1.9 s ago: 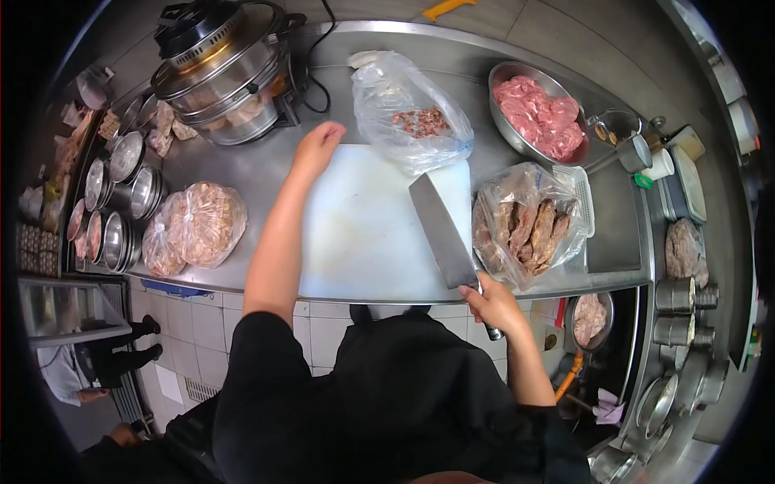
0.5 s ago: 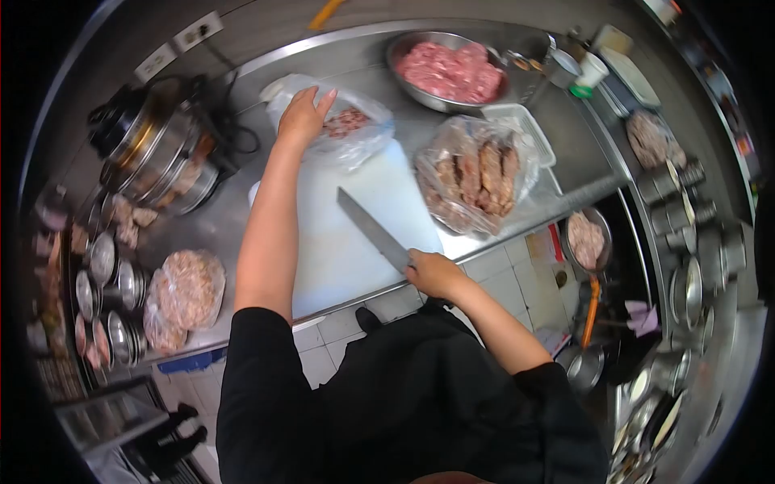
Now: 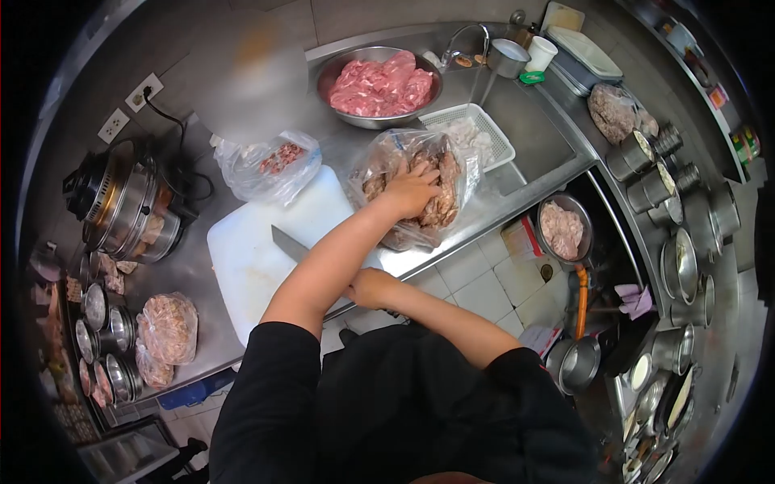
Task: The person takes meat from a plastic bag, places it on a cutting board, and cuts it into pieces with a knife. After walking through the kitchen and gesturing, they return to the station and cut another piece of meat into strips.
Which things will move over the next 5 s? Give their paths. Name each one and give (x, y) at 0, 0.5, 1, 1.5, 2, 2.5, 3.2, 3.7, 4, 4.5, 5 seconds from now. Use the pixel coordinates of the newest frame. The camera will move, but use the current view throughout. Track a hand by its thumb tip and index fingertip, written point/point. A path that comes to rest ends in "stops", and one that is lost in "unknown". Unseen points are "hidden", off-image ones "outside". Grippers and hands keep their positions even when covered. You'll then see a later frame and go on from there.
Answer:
steel cleaver knife: (297, 249) (302, 253) (321, 267) (316, 266) (320, 266) (317, 267) (301, 272) (291, 278) (274, 272) (276, 277) (281, 282)
piece of cooked brown meat: hidden (408, 177) (248, 249) (264, 288) (270, 294) (262, 287) stops
left hand: (419, 197)/(437, 190) (424, 158)/(430, 144) (238, 251)/(235, 238) (285, 298)/(259, 277) (263, 300)/(268, 279) (267, 296)/(259, 276) (271, 283)/(263, 276) (272, 282)/(262, 275) (269, 283)/(259, 275) stops
right hand: (343, 286)/(343, 273) (345, 283)/(350, 279) (344, 281)/(347, 277) (340, 284)/(345, 281) (343, 284)/(348, 279) (342, 283)/(347, 278) (334, 285)/(345, 275) (324, 289)/(328, 281) (308, 282)/(313, 274) (309, 294)/(315, 286) (311, 291)/(321, 281)

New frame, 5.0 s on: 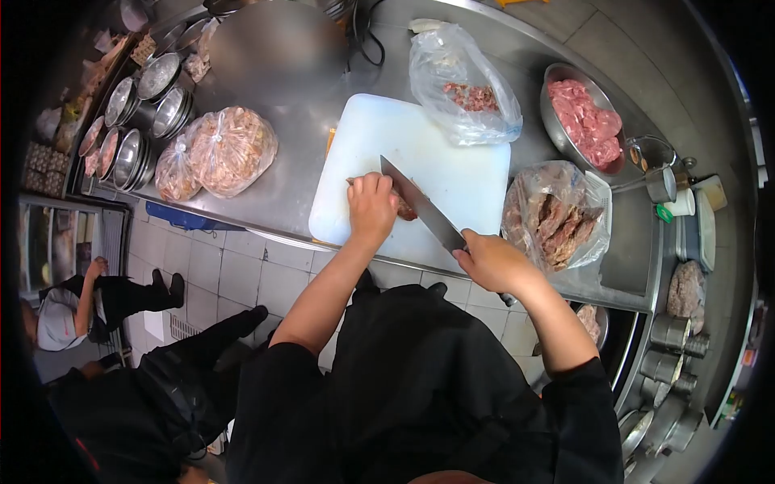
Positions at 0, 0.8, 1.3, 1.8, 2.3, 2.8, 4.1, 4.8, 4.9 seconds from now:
steel cleaver knife: (431, 214) (421, 209) (399, 186) (387, 182) (382, 186) (392, 184) (397, 211) (359, 180) (359, 176)
left hand: (391, 193)/(390, 181) (381, 193)/(381, 181) (379, 195)/(379, 184) (375, 196)/(374, 186) (373, 198)/(371, 188) (370, 198)/(366, 186) (363, 201)/(360, 190) stops
right hand: (459, 249)/(469, 246) (451, 247)/(460, 243) (426, 226)/(431, 218) (411, 215)/(419, 210) (409, 223)/(416, 216) (420, 220)/(427, 213) (435, 247)/(446, 237) (385, 221)/(393, 208) (384, 216)/(391, 201)

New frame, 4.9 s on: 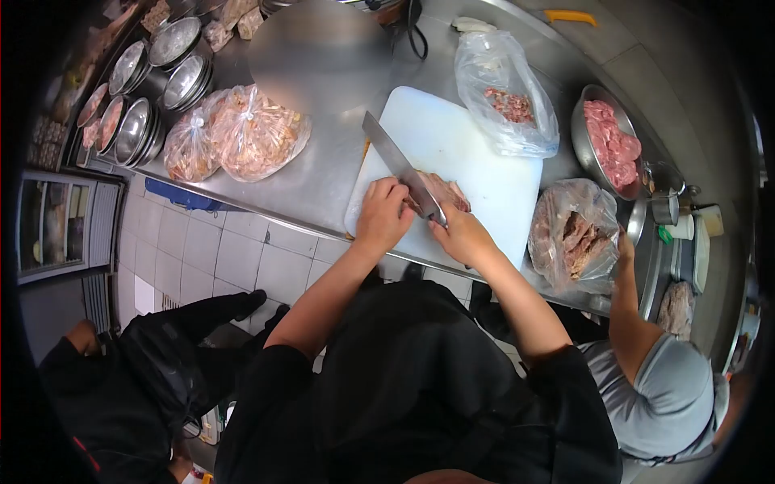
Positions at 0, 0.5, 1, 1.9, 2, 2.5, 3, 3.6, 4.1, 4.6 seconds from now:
steel cleaver knife: (409, 177) (499, 202) (505, 216) hidden hidden hidden hidden hidden hidden hidden
left hand: (407, 204)/(406, 192) (408, 203)/(406, 183) (405, 201)/(403, 182) (301, 366)/(309, 371) (290, 367)/(299, 372) (246, 358)/(257, 355) (230, 332)/(238, 324) (162, 440)/(160, 433) (151, 377)/(155, 376) (112, 373)/(115, 372)
right hand: (433, 221)/(439, 206) (523, 251)/(529, 235) (529, 257)/(535, 241) (215, 271)/(216, 267) (211, 273)/(212, 270) (190, 236)/(195, 236) (151, 271)/(155, 267) (115, 265)/(117, 259) (93, 286)/(96, 283) (92, 293)/(93, 291)

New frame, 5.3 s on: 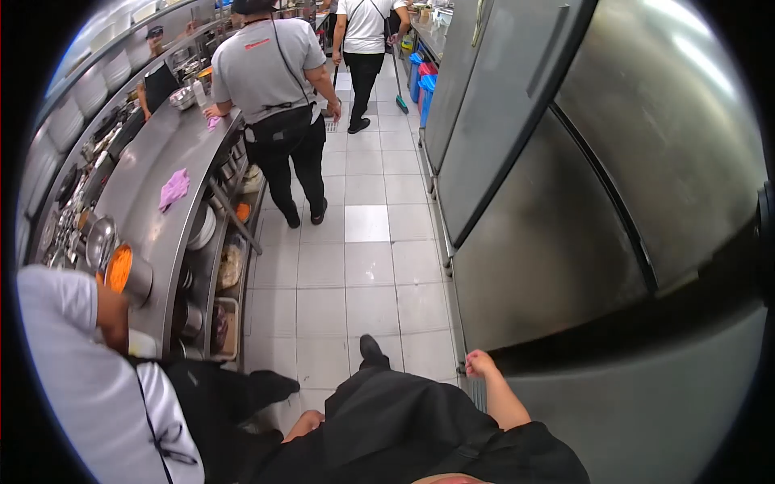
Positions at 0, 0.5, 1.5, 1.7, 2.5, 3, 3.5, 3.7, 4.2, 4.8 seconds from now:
left hand: (320, 419)/(324, 415) (339, 221)/(337, 223) (378, 109)/(375, 113) (377, 91)/(375, 94) (347, 97)/(346, 101) (336, 64)/(334, 67) (351, 55)/(351, 57) (353, 56)/(354, 58) (362, 48)/(364, 50) (369, 42)/(371, 43)
right hand: (468, 359)/(466, 356) (448, 287)/(448, 293) (435, 154)/(434, 158) (428, 133)/(426, 137) (406, 79)/(406, 80) (389, 66)/(390, 68) (397, 65)/(397, 66) (400, 55)/(401, 56) (399, 45)/(399, 47) (409, 8)/(410, 8)

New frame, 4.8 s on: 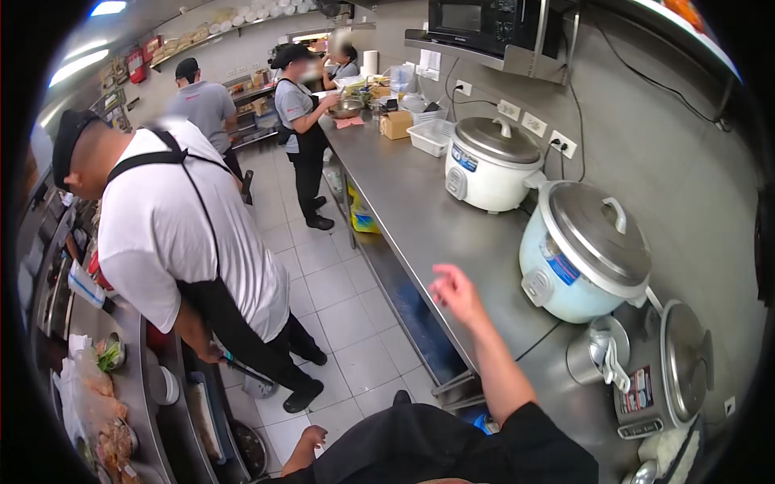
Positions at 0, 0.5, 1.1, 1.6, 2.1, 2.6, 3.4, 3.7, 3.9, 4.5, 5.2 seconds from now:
left hand: (324, 440)/(327, 432) (320, 415)/(318, 413) (316, 417)/(319, 413) (311, 403)/(313, 395) (315, 404)/(319, 401) (315, 402)/(316, 401) (323, 399)/(322, 406) (322, 408)/(318, 414) (316, 403)/(314, 410) (326, 449)/(325, 437) (349, 450)/(356, 442)
right hand: (437, 282)/(434, 268) (455, 37)/(471, 24) (425, 254)/(426, 264) (422, 257)/(425, 263) (416, 138)/(426, 117) (413, 167)/(413, 159) (424, 266)/(426, 274) (442, 291)/(443, 299) (460, 314)/(459, 323) (490, 358)/(488, 366) (489, 363)/(488, 371)

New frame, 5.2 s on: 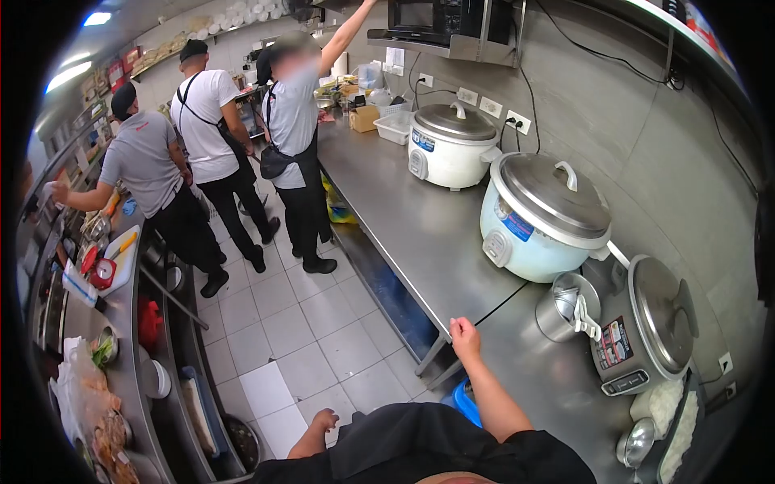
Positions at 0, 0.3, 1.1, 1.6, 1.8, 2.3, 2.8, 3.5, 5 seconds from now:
left hand: (334, 425)/(340, 416) (334, 437)/(340, 429) (332, 437)/(334, 427) (336, 441)/(338, 433) (341, 443)/(343, 434) (363, 457)/(356, 451) (364, 483)/(357, 478) outside outside
right hand: (453, 317)/(454, 326) (452, 318)/(454, 327) (449, 320)/(453, 326) (451, 320)/(455, 328) (455, 324)/(457, 331) (478, 343)/(479, 350) (505, 373)/(507, 370) (510, 391)/(521, 373) (510, 414)/(522, 392)

